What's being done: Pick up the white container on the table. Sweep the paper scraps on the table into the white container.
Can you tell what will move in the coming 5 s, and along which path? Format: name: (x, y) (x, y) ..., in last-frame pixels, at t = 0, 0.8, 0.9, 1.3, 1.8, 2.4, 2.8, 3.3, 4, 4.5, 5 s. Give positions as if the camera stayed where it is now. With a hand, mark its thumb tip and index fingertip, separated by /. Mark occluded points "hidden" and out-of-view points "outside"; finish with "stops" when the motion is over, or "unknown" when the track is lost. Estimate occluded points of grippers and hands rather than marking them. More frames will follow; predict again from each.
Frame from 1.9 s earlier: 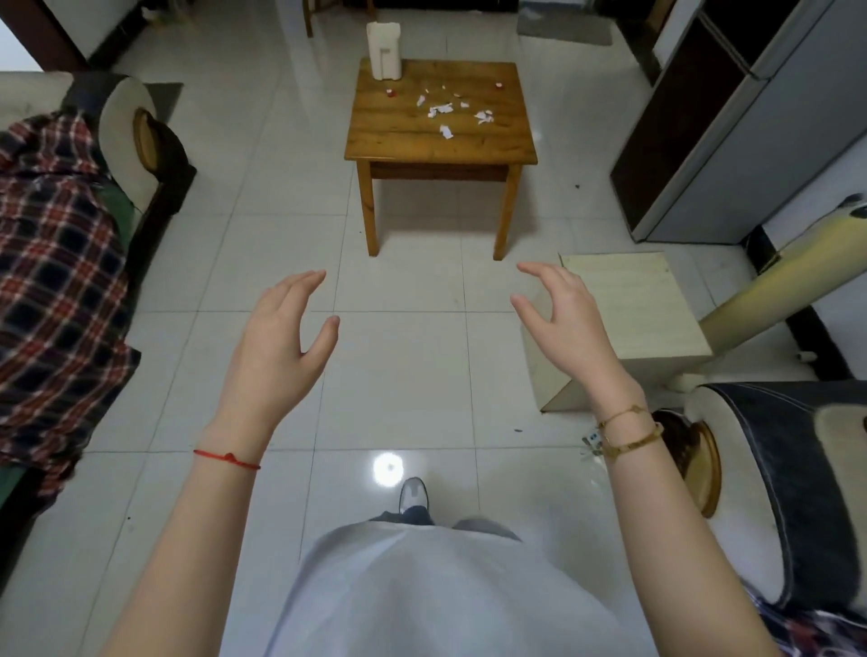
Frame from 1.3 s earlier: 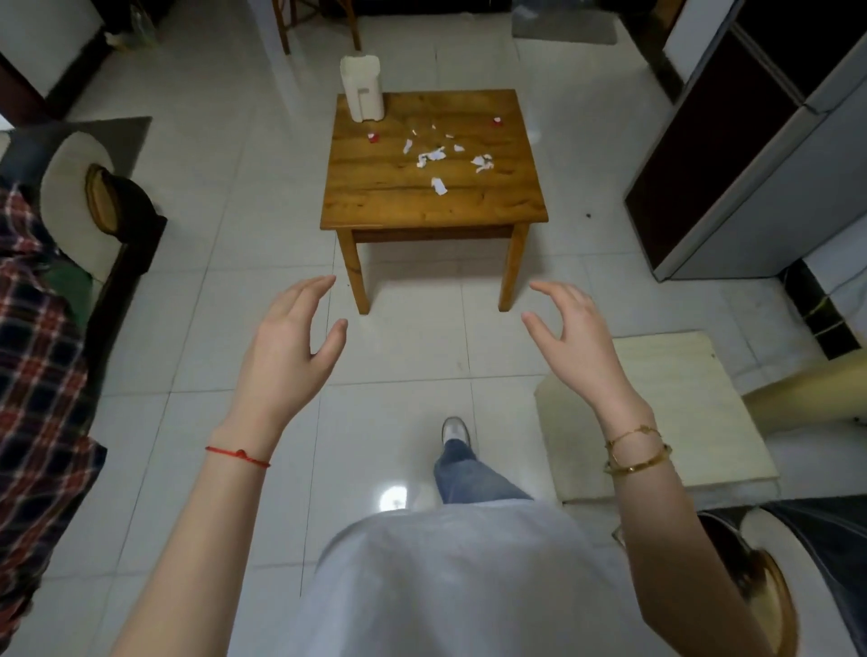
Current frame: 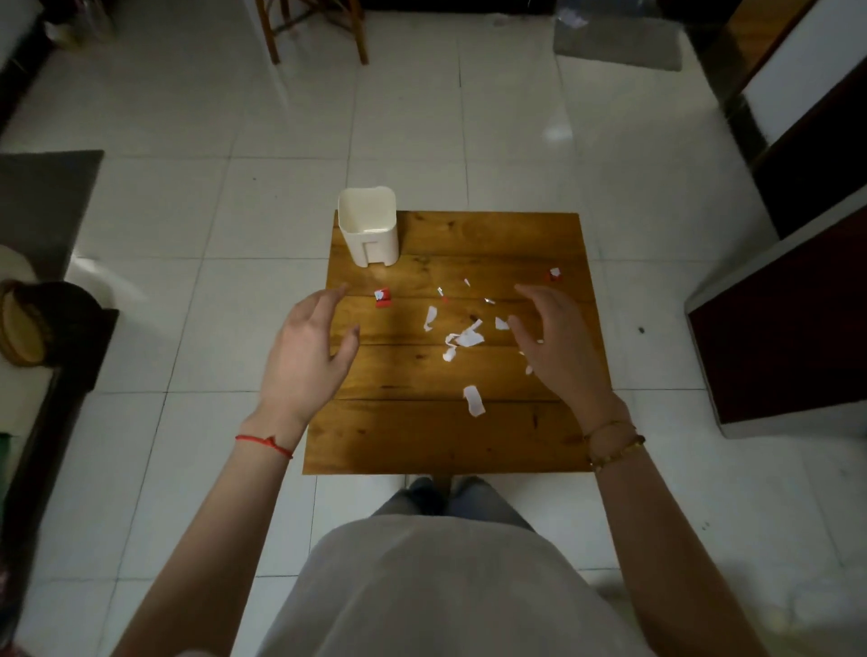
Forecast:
white plastic container: (368, 225) (368, 225) (369, 223) (369, 230) (390, 278) (447, 427) (474, 516) (474, 517) (471, 508) (493, 499) (498, 500)
rectangular white paper scrap: (473, 400) (473, 400) (473, 400) (473, 400) (473, 400) (473, 400) (473, 400) (469, 401) (468, 475) hidden hidden
narrow white paper scrap: (528, 370) (528, 370) (528, 370) (528, 370) (528, 370) (528, 370) (528, 370) (528, 370) (528, 370) (528, 370) (508, 387)
angular white paper scrap: (526, 351) (526, 351) (526, 351) (526, 351) (526, 351) (526, 351) (526, 351) (526, 351) (526, 351) (526, 351) (507, 366)
left hand: (357, 323)/(343, 285) (350, 215)/(327, 209) (351, 217)/(331, 211) (344, 227)/(338, 221) (354, 271)/(356, 278) (416, 444)/(414, 435) (448, 543)/(445, 528) (451, 538)/(447, 526) (462, 514)/(454, 504) (475, 502)/(464, 495) (480, 500)/(468, 492)
right hand: (512, 315)/(518, 286) (443, 221)/(446, 208) (438, 227)/(439, 215) (434, 250)/(437, 239) (470, 292)/(472, 278) (530, 403)/(530, 382) (527, 438)/(523, 417) (480, 422)/(475, 397) (486, 504)/(474, 479) (531, 396)/(535, 373) (508, 394)/(507, 371)

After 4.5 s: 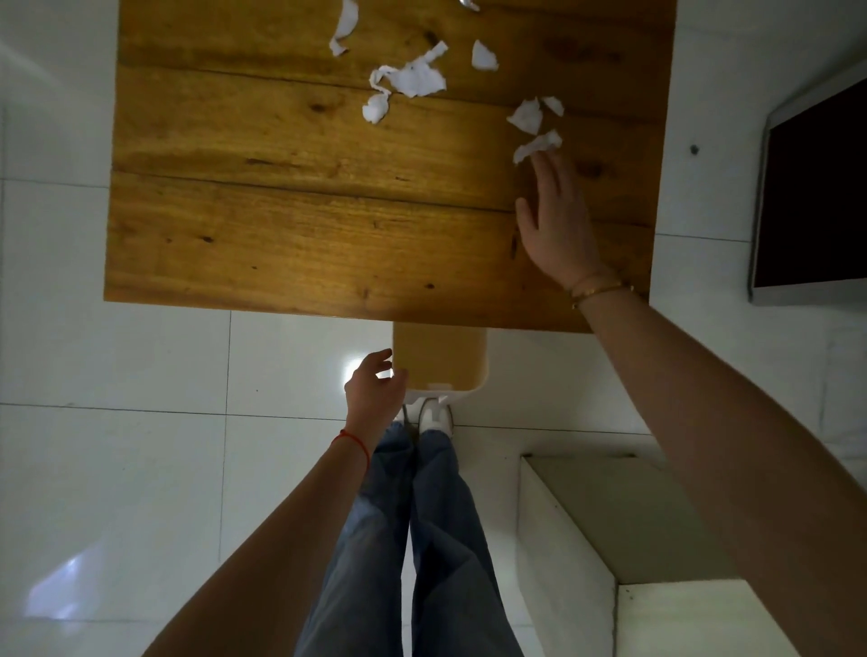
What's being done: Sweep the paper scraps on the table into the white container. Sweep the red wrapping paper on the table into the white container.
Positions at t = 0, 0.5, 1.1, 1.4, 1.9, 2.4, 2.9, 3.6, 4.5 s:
white plastic container: (439, 358) (448, 357) (421, 378) (425, 422) (515, 490) outside outside outside outside
narrow white paper scrap: (536, 145) (484, 183) hidden hidden hidden hidden hidden hidden hidden
angular white paper scrap: (526, 116) (489, 142) hidden hidden hidden hidden hidden hidden hidden
left hand: (401, 364)/(389, 351) (410, 362)/(396, 347) (392, 406)/(380, 393) (371, 451)/(358, 426) (420, 531)/(391, 465) outside/(854, 449) outside outside outside
right hand: (522, 199)/(538, 156) (481, 194)/(486, 150) (458, 381)/(453, 347) (525, 432)/(528, 386) (760, 652)/(780, 572) outside outside outside outside

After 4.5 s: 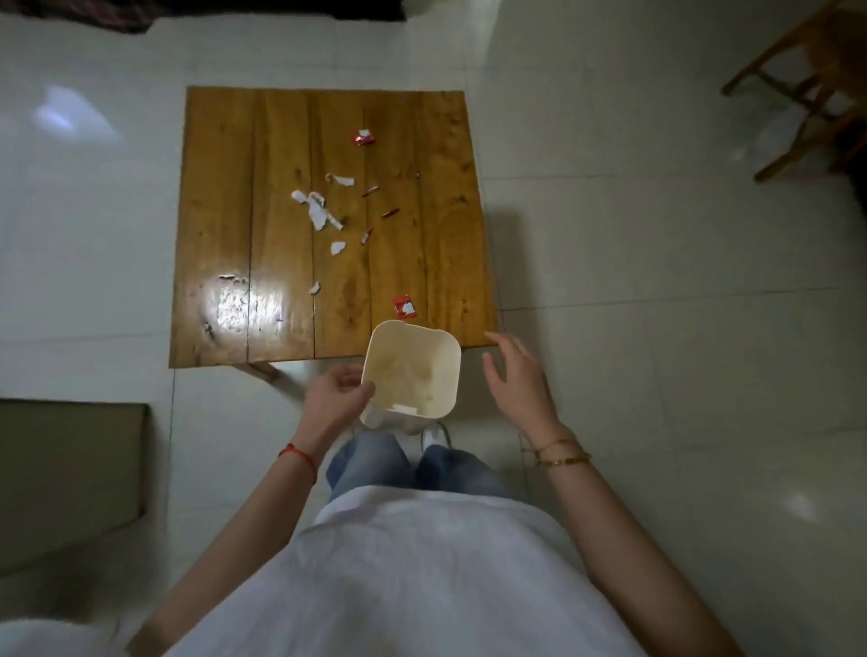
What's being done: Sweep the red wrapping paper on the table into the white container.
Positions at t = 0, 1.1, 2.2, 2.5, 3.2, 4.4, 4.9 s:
white plastic container: (410, 373) (389, 386) (353, 377) (345, 374) (366, 375) (370, 375) (386, 376)
tiny white paper scrap: (314, 287) (314, 287) (314, 287) (316, 318) hidden hidden hidden
triangular white paper scrap: (337, 247) (337, 247) (337, 247) (337, 247) (337, 247) (360, 389) hidden
red and white wrapper: (404, 307) (397, 306) (358, 385) (349, 382) (367, 381) (377, 395) (392, 392)
left hand: (371, 385)/(370, 374) (363, 395)/(359, 392) (328, 389)/(323, 389) (321, 382)/(316, 384) (341, 380)/(331, 377) (356, 392)/(347, 389) (361, 396)/(351, 389)
right hand: (487, 352)/(487, 332) (400, 315)/(395, 300) (327, 303)/(317, 279) (334, 331)/(318, 312) (359, 269)/(357, 246) (375, 392)/(363, 376) (429, 370)/(424, 347)

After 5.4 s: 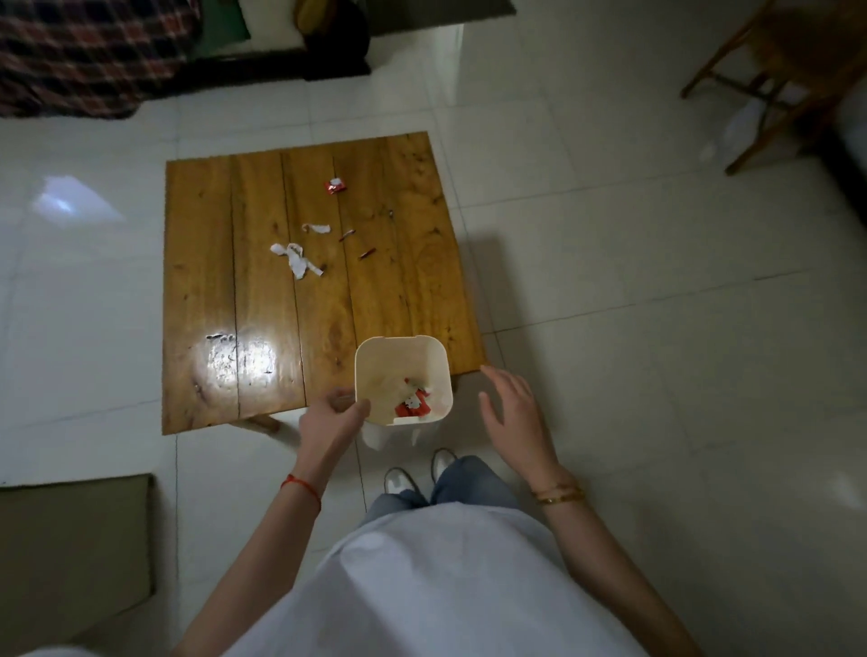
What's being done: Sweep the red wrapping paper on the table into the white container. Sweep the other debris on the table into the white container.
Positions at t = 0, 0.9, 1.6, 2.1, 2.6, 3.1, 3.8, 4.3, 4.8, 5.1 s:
white plastic container: (402, 383) (674, 283) (637, 152) (568, 105) (526, 132) (491, 180) (471, 209) (471, 223) stops
red and white wrapper: (412, 405) (691, 310) (652, 167) (586, 115) (540, 136) (504, 179) (476, 209) (475, 217) (474, 223) (474, 225)
red and white wrapper: (336, 186) (336, 186) (336, 186) (336, 186) (336, 186) (336, 186) (329, 190) (450, 229) (461, 233) (462, 234)
left hand: (370, 404)/(362, 393) (639, 293)/(632, 293) (618, 162)/(601, 167) (557, 120)/(551, 130) (529, 143)/(521, 163) (508, 191)/(499, 209) (486, 220)/(478, 234) (482, 227)/(476, 237) (483, 235)/(474, 248) (482, 236)/(474, 249)
right hand: (483, 391)/(483, 364) (788, 303)/(784, 284) (707, 121)/(695, 111) (602, 51)/(586, 50) (514, 66)/(497, 71) (431, 135)/(411, 137) (358, 185)/(336, 184) (465, 204)/(451, 220) (367, 217)/(341, 218) (389, 246)/(365, 255)

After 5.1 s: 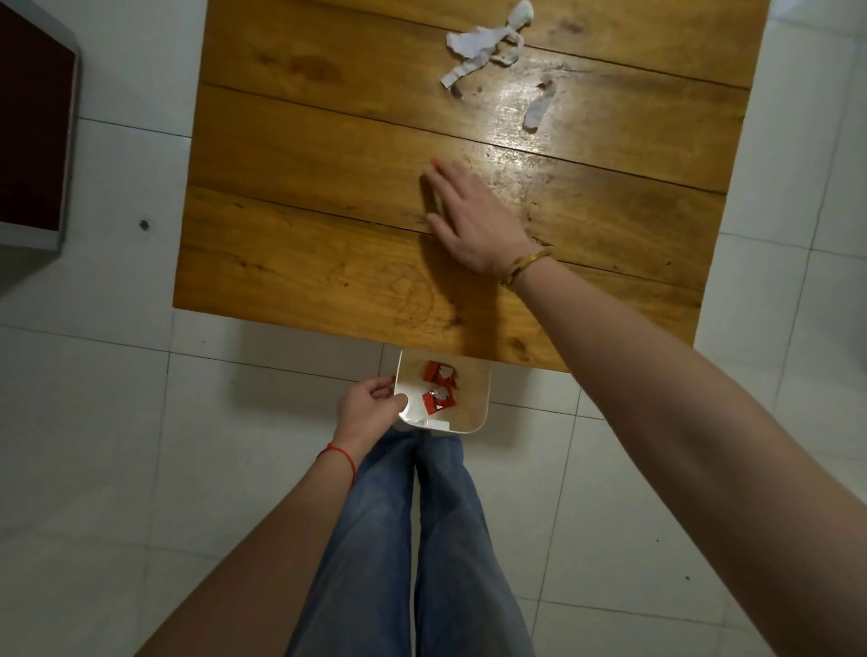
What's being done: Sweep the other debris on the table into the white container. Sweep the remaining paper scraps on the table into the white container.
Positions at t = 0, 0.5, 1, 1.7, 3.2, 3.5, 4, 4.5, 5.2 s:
white plastic container: (442, 392) (427, 394) (445, 391) (451, 392) (708, 584) outside outside outside outside
curved white paper strip: (538, 107) (538, 107) (538, 107) (457, 277) hidden hidden hidden hidden hidden
red and white wrapper: (438, 400) (427, 411) (443, 401) (456, 401) (669, 623) outside outside outside outside
red and white wrapper: (440, 374) (442, 375) (444, 376) (453, 375) (658, 535) outside outside outside outside
left hand: (403, 402)/(397, 381) (396, 411)/(391, 391) (406, 405)/(399, 384) (417, 410)/(412, 391) (644, 582)/(617, 522) outside outside outside outside
right hand: (428, 214)/(432, 167) (426, 416)/(413, 381) (503, 212)/(519, 165) (459, 346)/(456, 301) outside outside outside outside outside

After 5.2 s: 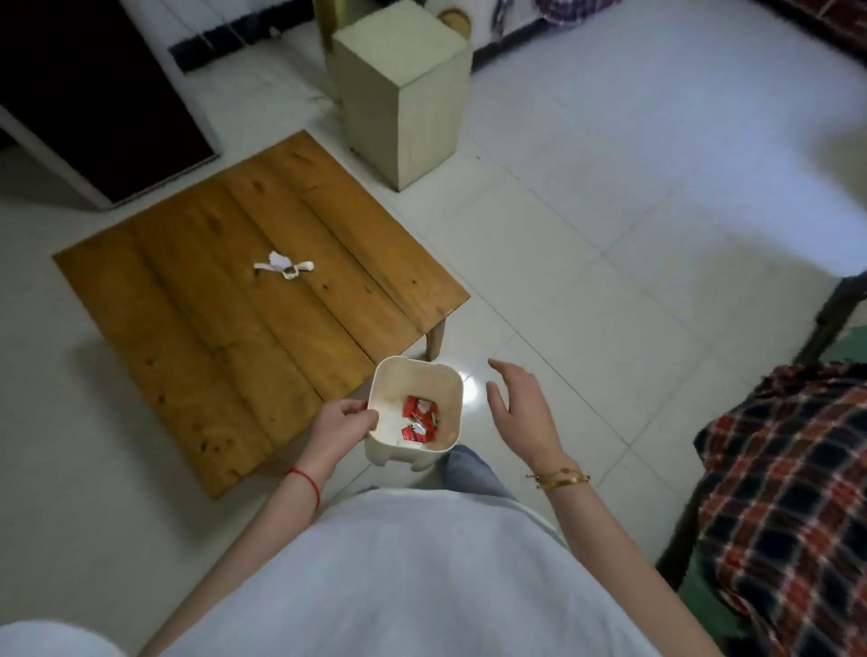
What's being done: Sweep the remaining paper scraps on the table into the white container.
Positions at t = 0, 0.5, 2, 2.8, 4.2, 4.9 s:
white plastic container: (415, 409) (414, 376) (390, 389) (384, 390) (392, 347) (239, 250)
large ragged white paper scrap: (282, 264) (282, 264) (282, 278) (345, 371) hidden hidden
red and white wrapper: (417, 431) (424, 393) (391, 394) (394, 392) hidden hidden
red and white wrapper: (419, 409) (415, 375) (381, 385) (381, 386) hidden hidden
left hand: (374, 421)/(383, 412) (392, 408)/(396, 407) (377, 414)/(374, 413) (376, 410)/(372, 411) (382, 384)/(375, 374) (221, 278)/(217, 278)
right hand: (491, 384)/(491, 363) (444, 316)/(433, 304) (306, 299)/(291, 284) (373, 369)/(350, 360) (420, 326)/(414, 327) (268, 237)/(269, 236)

